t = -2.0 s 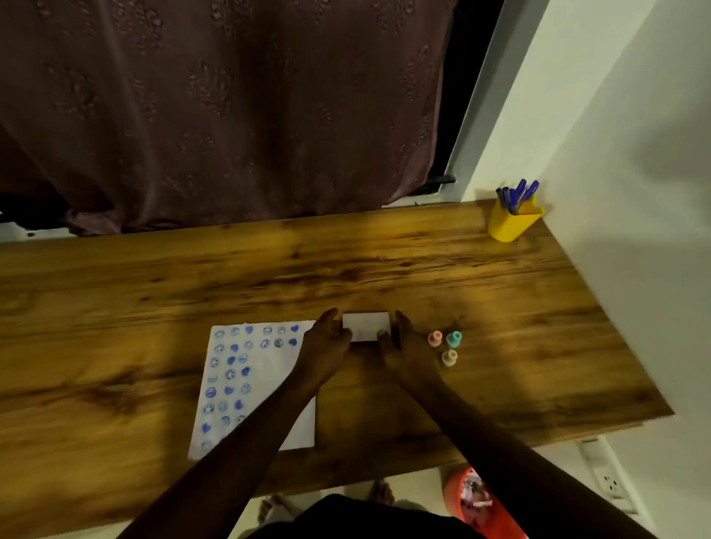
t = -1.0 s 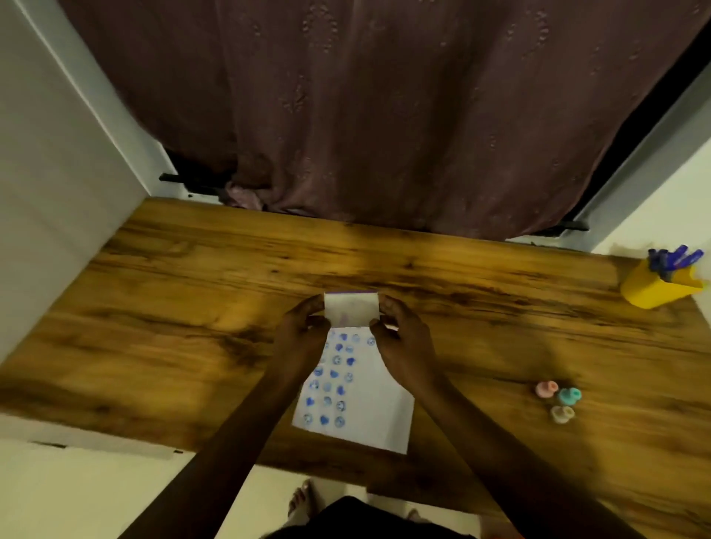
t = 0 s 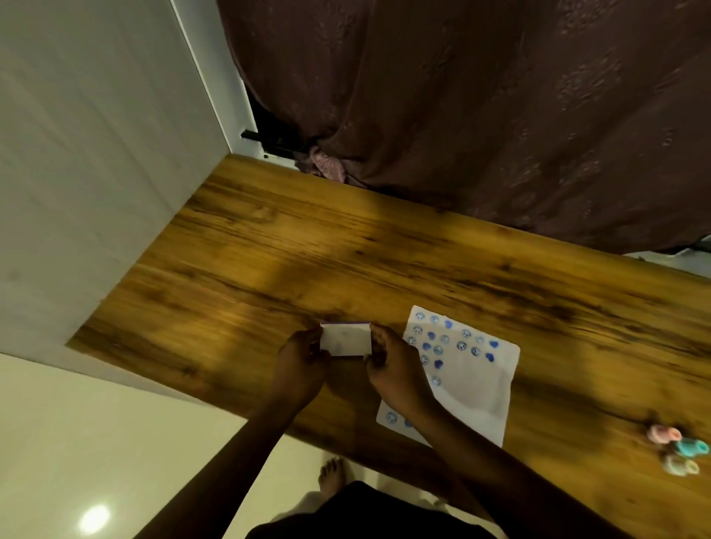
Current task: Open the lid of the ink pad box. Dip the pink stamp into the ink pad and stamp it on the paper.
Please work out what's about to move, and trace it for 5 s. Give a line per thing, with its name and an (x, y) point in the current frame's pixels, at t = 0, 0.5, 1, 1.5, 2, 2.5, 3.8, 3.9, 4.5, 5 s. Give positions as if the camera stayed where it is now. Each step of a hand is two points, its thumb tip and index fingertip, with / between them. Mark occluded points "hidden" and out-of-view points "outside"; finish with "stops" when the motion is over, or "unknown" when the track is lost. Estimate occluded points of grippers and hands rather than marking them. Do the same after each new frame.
ink pad box with white lid: (345, 340) (351, 341) (353, 340) (349, 340) (346, 330) (345, 326) stops
pink stamp: (663, 435) (663, 435) (663, 435) (663, 435) (663, 435) (663, 435) (663, 435) (663, 435) (664, 436) (653, 417)
left hand: (322, 355)/(318, 331) (340, 357)/(343, 324) (340, 350)/(344, 325) (335, 325)/(345, 321) (339, 305)/(345, 303) (334, 302)/(344, 285) (511, 365)/(518, 355) (537, 381)/(544, 369) (621, 433)/(622, 417) (619, 421)/(620, 396)
right hand: (368, 354)/(373, 322) (370, 356)/(374, 323) (368, 353)/(375, 322) (371, 347)/(374, 316) (375, 350)/(371, 326) (372, 349)/(369, 336) (547, 384)/(545, 367) (577, 403)/(573, 387) (682, 446)/(682, 422) (675, 422)/(667, 420)

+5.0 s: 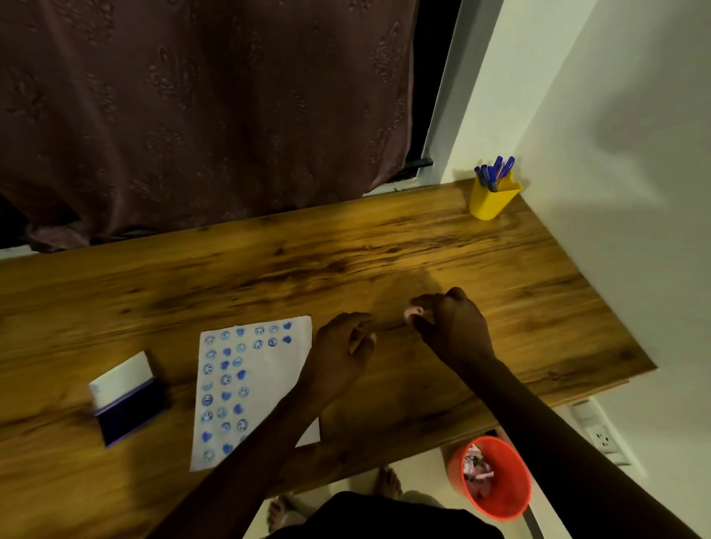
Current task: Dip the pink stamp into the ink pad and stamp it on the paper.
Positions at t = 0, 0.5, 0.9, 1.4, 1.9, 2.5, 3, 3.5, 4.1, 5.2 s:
pink stamp: (414, 313) (333, 317) (272, 332) (182, 368) (128, 407) (131, 412) (155, 375) (258, 355) (259, 355) (292, 406)
pink stamp cap: hidden hidden (254, 336) (100, 394) (22, 440) (56, 424) (101, 401) (135, 391) (137, 389) (273, 411)
left hand: (374, 336)/(373, 315) (320, 327)/(317, 303) (255, 343)/(256, 325) (100, 395)/(103, 384) (36, 443)/(25, 434) (57, 432)/(60, 419) (97, 411)/(101, 395) (143, 400)/(135, 386) (148, 395)/(136, 383) (267, 417)/(275, 402)
right hand: (414, 312)/(411, 313) (335, 305)/(332, 313) (269, 339)/(264, 321) (166, 378)/(171, 356) (109, 404)/(110, 404) (117, 415)/(115, 407) (136, 381)/(139, 368) (245, 357)/(248, 351) (248, 357)/(253, 344) (286, 419)/(285, 398)

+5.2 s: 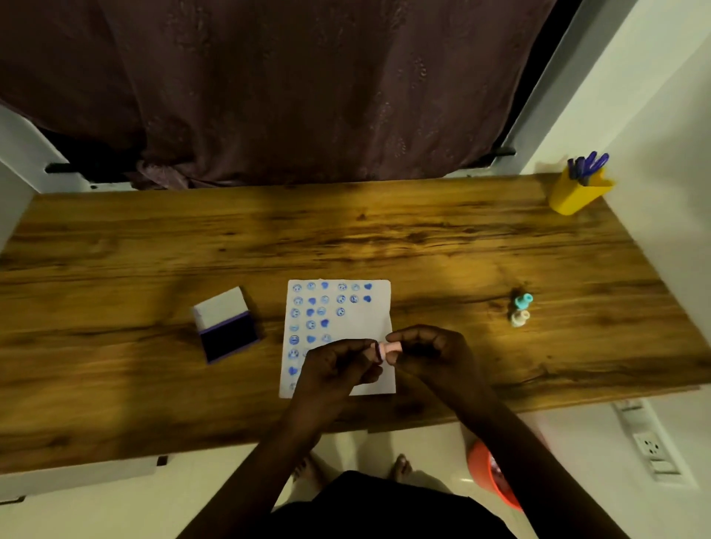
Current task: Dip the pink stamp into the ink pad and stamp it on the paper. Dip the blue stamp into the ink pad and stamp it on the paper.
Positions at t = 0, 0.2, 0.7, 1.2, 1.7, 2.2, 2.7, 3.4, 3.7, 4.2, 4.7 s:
pink stamp: (389, 349) (400, 352) (437, 358) (441, 367) stops
blue stamp: (523, 301) (523, 301) (523, 301) (523, 301) (521, 304) (514, 304) (476, 279) (370, 305) (346, 298) (252, 320) (248, 328)
pink stamp cap: (373, 350) (390, 353) (431, 357) hidden hidden hidden hidden hidden hidden hidden hidden
blue stamp cap: hidden hidden hidden hidden hidden hidden hidden (366, 305) (314, 308) (208, 336) (189, 341)
left hand: (368, 354)/(373, 343) (383, 354)/(386, 344) (428, 362)/(431, 348) (422, 349)/(427, 342) (436, 341)/(438, 333) (442, 335)/(446, 327) (435, 315)/(440, 299) (364, 315)/(362, 297) (316, 317)/(312, 307) (208, 343)/(208, 332) (188, 349)/(191, 339)
right hand: (389, 357)/(388, 339) (401, 358)/(399, 342) (441, 360)/(438, 351) (446, 371)/(437, 356) (516, 304)/(520, 296) (526, 299)/(527, 302) (497, 268)/(496, 267) (381, 302)/(375, 300) (348, 302)/(342, 286) (249, 323)/(244, 315) (240, 328)/(233, 318)

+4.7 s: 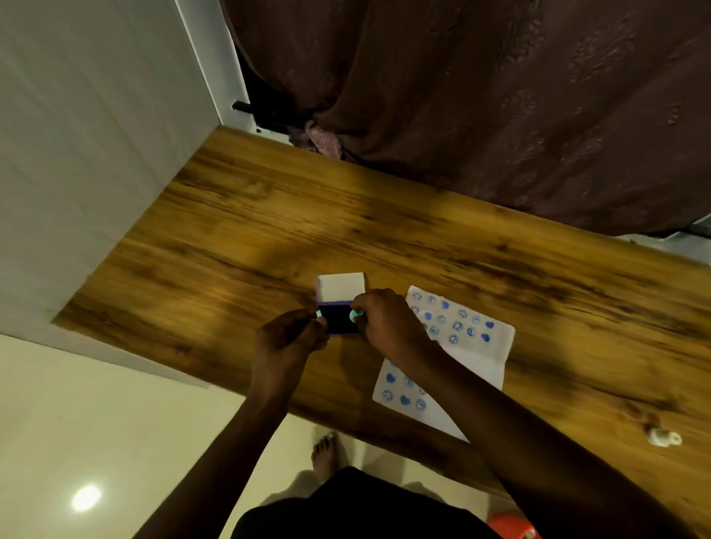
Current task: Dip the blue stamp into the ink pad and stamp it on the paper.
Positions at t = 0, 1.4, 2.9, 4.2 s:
blue stamp: (357, 316) (476, 342) (524, 383) (600, 458)
blue stamp cap: (319, 313) (386, 322) (498, 374) hidden
left hand: (317, 322)/(320, 312) (384, 332)/(383, 321) (489, 388)/(499, 365) (557, 429)/(569, 407)
right hand: (357, 315)/(352, 303) (470, 348)/(474, 336) (523, 390)/(524, 370) (600, 463)/(600, 443)

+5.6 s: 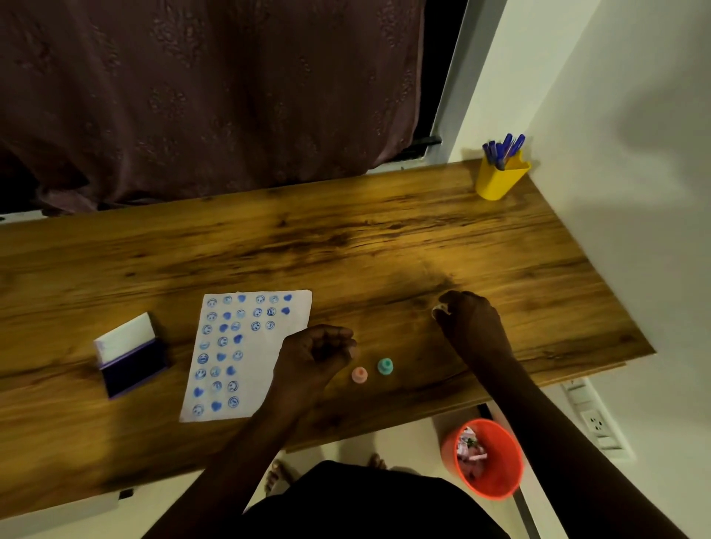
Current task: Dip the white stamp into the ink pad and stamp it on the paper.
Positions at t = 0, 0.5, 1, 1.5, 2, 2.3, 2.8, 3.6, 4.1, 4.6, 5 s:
white stamp: (440, 310) (343, 318) (280, 337) (209, 333) (126, 354) (131, 360) (134, 360) (276, 317) (276, 321) (277, 321) (277, 301)
white stamp cap: hidden hidden (274, 337) (187, 354) (80, 396) (61, 402) (75, 390) (164, 357) (169, 352) (183, 348) (200, 345)
left hand: (352, 351)/(350, 334) (339, 331)/(334, 309) (276, 351)/(268, 327) (186, 366)/(188, 352) (78, 403)/(84, 391) (59, 408)/(66, 397) (72, 397)/(81, 385) (164, 364)/(164, 357) (169, 357)/(169, 350) (181, 356)/(184, 347) (200, 353)/(201, 340)
right hand: (438, 310)/(442, 306) (352, 310)/(352, 312) (288, 335)/(285, 324) (212, 337)/(212, 318) (130, 356)/(122, 352) (133, 357)/(128, 352) (141, 359)/(131, 349) (279, 321)/(278, 310) (276, 323)/(278, 311) (279, 321)/(281, 309) (278, 309)/(286, 298)

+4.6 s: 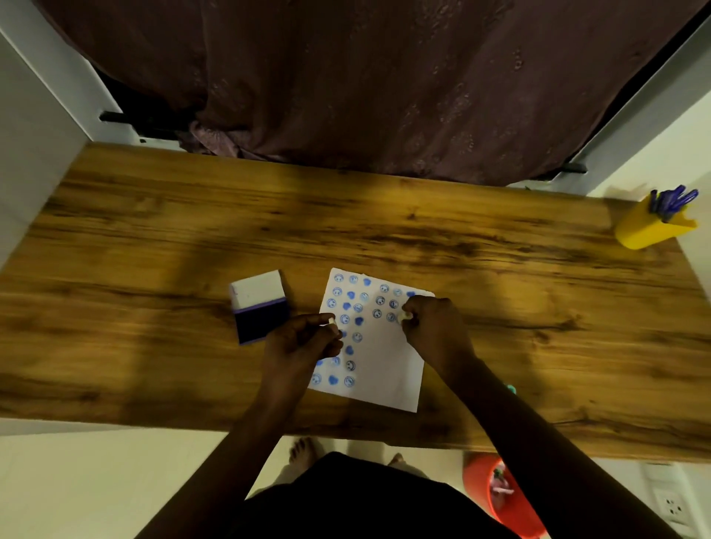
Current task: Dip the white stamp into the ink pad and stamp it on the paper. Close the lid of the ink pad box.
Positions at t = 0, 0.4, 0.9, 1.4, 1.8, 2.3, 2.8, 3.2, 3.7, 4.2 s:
white stamp: (405, 316) (426, 300) (453, 361) (480, 376) (503, 383) (515, 421) (505, 419) (509, 426) hidden hidden
white stamp cap: (332, 321) (353, 324) (432, 356) (464, 372) (487, 378) hidden hidden hidden hidden hidden
left hand: (330, 328)/(332, 320) (354, 332)/(352, 319) (424, 369)/(432, 347) (453, 380)/(465, 359) (493, 394)/(488, 364) (467, 380)/(467, 361) (459, 379)/(462, 362) (441, 369)/(448, 357) (337, 346)/(339, 334) (243, 330)/(240, 318)
right hand: (406, 317)/(407, 304) (422, 308)/(430, 298) (455, 370)/(455, 350) (481, 383)/(479, 365) (508, 382)/(499, 370) (510, 416)/(508, 405) (500, 417)/(498, 405) (503, 396)/(504, 399) (389, 327)/(383, 323) (306, 302)/(306, 302)

